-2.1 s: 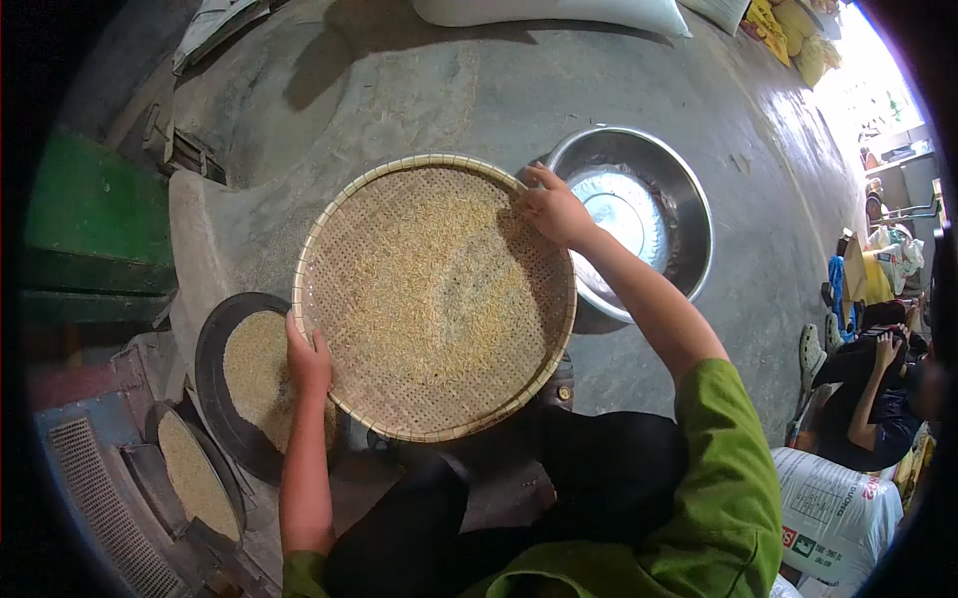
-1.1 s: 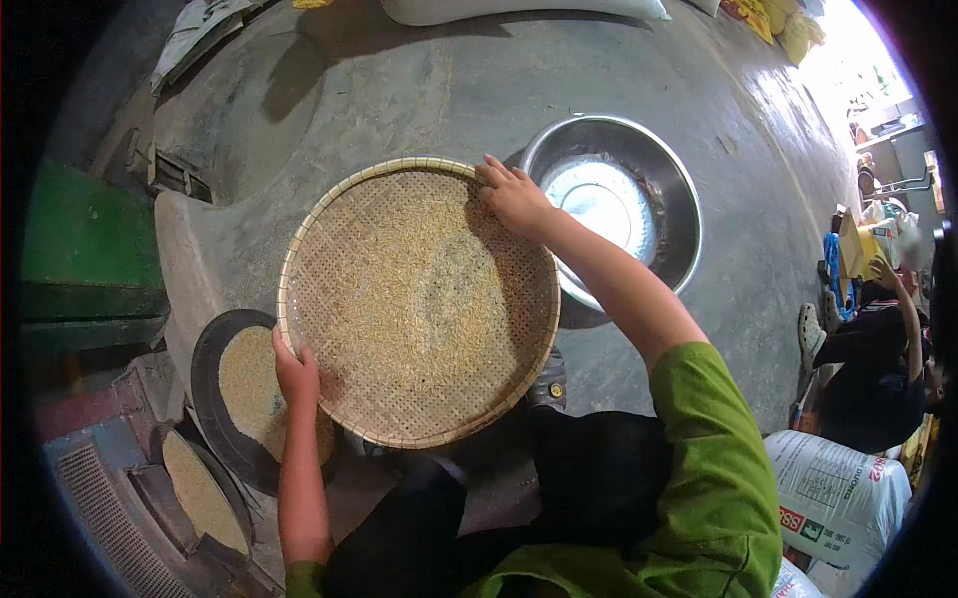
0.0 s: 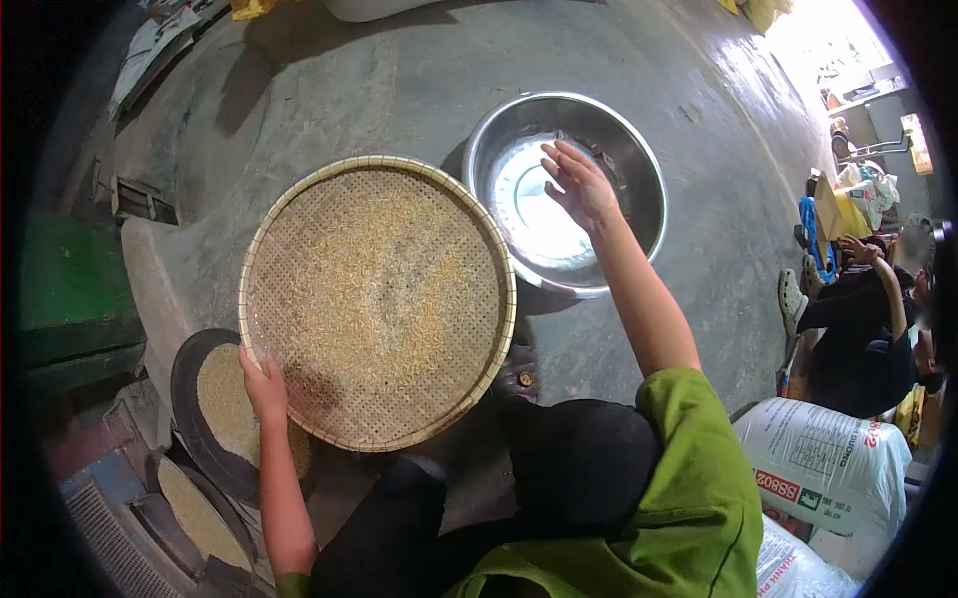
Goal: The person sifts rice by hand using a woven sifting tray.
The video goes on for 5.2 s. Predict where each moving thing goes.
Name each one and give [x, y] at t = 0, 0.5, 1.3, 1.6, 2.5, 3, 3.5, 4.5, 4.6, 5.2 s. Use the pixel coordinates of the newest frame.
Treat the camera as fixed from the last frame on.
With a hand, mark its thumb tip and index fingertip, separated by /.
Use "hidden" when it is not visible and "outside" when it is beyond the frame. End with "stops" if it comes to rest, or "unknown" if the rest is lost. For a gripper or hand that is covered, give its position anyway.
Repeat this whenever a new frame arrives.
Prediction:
right hand: [563, 158]/[556, 143] [565, 166]/[553, 158] [471, 206]/[464, 194] [450, 205]/[433, 204] [441, 204]/[436, 198] [557, 194]/[560, 193] [581, 219]/[580, 217] [440, 218]/[436, 209] [438, 218]/[437, 208] [445, 230]/[452, 224]

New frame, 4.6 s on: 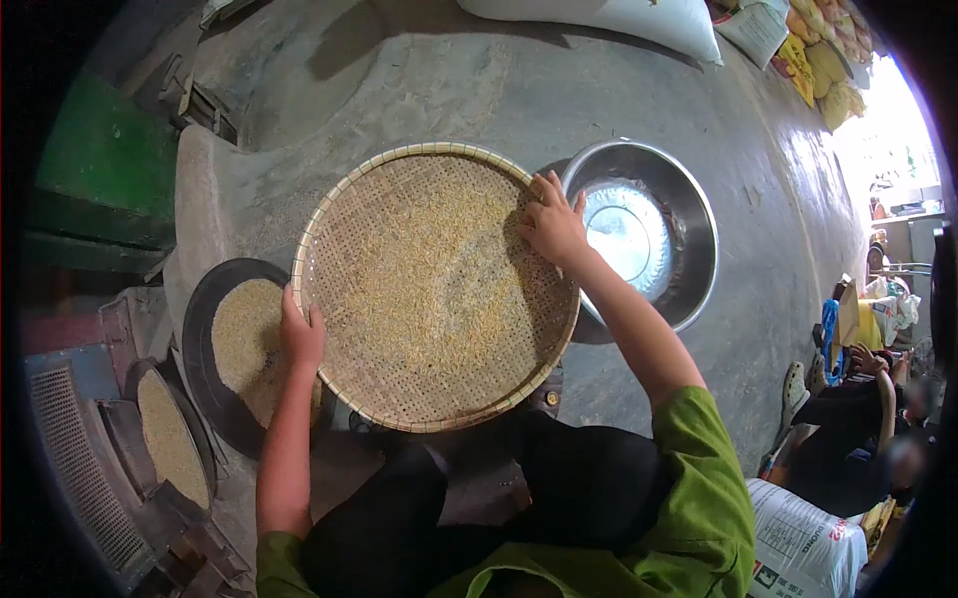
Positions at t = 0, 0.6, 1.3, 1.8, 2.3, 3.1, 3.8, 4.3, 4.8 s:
right hand: [528, 227]/[529, 217] [543, 241]/[550, 237] [598, 227]/[598, 229] [598, 261]/[603, 255] [532, 206]/[530, 195] [523, 210]/[522, 202] [555, 208]/[554, 203] [616, 252]/[621, 249] [544, 225]/[540, 218]

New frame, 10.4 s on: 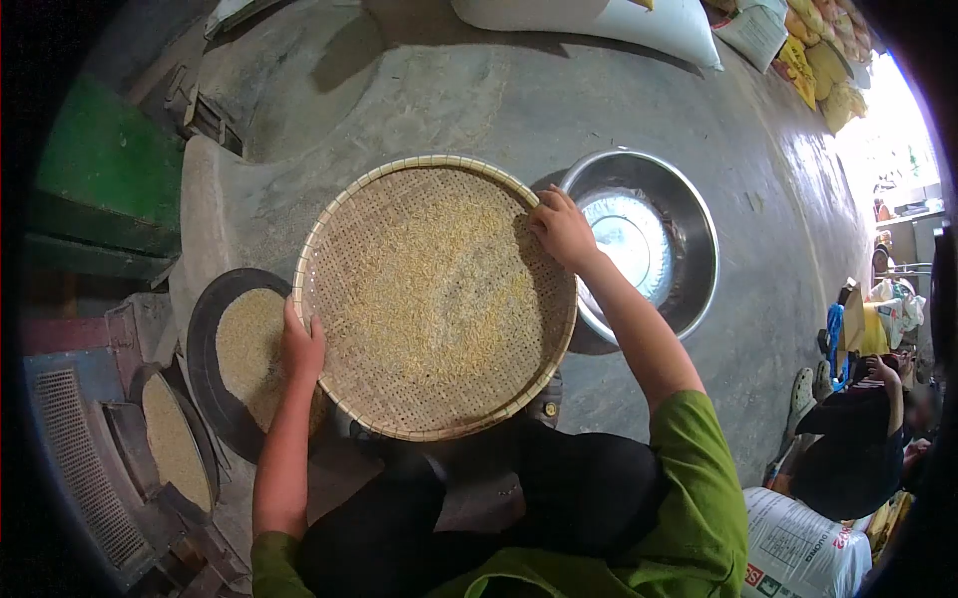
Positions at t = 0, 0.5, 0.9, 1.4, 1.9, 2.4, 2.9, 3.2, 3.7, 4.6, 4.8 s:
right hand: [537, 225]/[535, 217] [528, 218]/[527, 210] [523, 219]/[521, 213] [522, 222]/[519, 214] [521, 220]/[519, 213] [519, 220]/[519, 212] [517, 221]/[520, 212] [520, 220]/[519, 208] [520, 216]/[519, 208] [542, 211]/[547, 204] [604, 222]/[611, 224]

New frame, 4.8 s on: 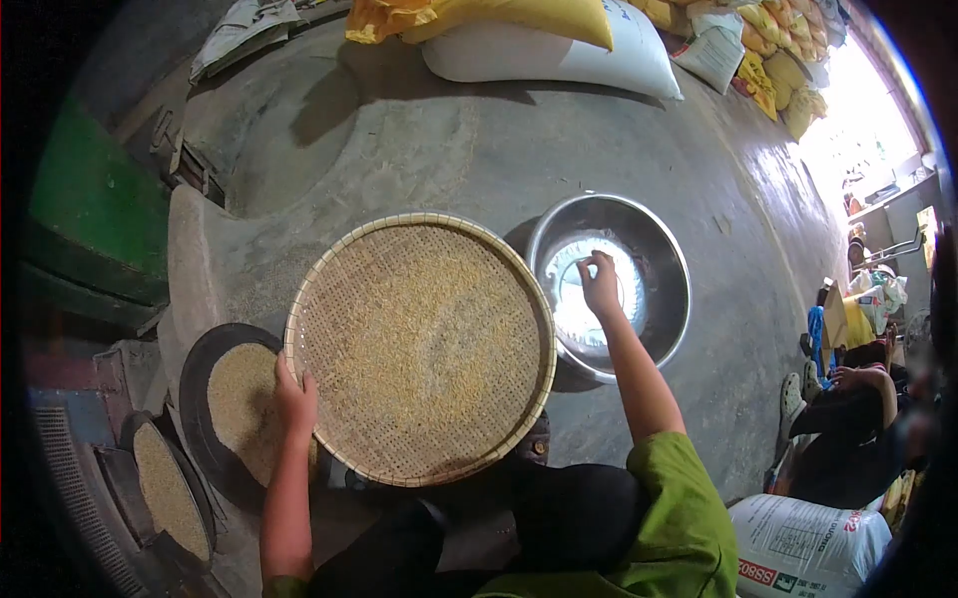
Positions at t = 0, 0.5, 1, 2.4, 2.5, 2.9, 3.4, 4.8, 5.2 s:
right hand: [577, 266]/[583, 267] [596, 310]/[602, 312] [597, 318]/[600, 317] [500, 296]/[502, 288] [502, 296]/[502, 286] [536, 267]/[541, 263] [577, 304]/[576, 303] [501, 281]/[498, 282] [494, 268]/[480, 268]

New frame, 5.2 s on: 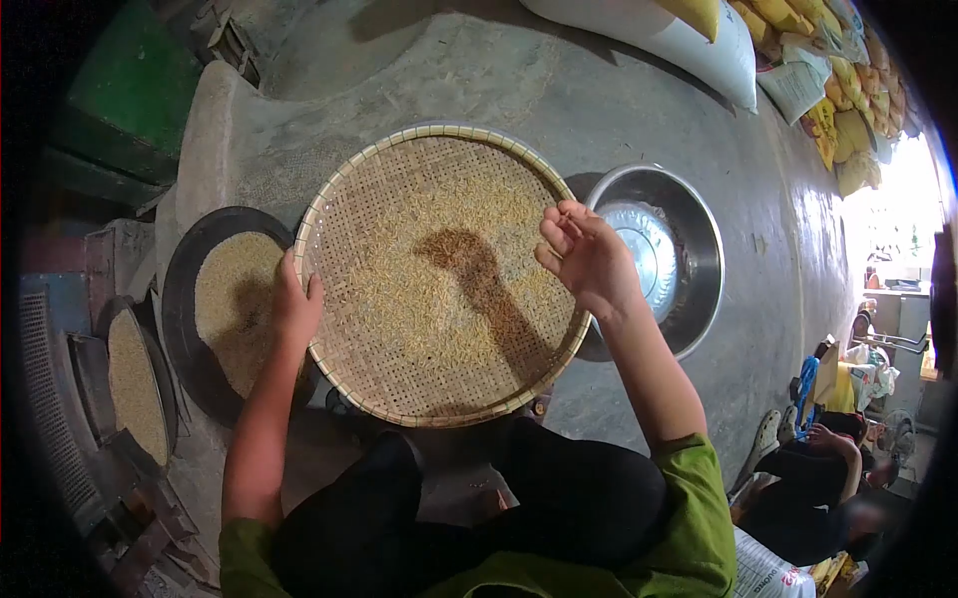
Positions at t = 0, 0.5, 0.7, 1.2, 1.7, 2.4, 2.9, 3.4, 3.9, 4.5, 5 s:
left hand: [311, 277]/[290, 250] [312, 276]/[291, 248] [313, 276]/[292, 250] [312, 275]/[289, 247] [314, 275]/[290, 244] [427, 328]/[433, 301] [355, 228]/[354, 221] [364, 237]/[360, 229] [366, 239]/[363, 227] [351, 228]/[348, 224] [359, 231]/[360, 226]
right hand: [581, 208]/[565, 203] [566, 217]/[536, 199] [551, 244]/[544, 219] [632, 253]/[637, 239] [636, 265]/[635, 250] [610, 256]/[607, 252] [601, 249]/[603, 233] [585, 252]/[599, 228] unknown

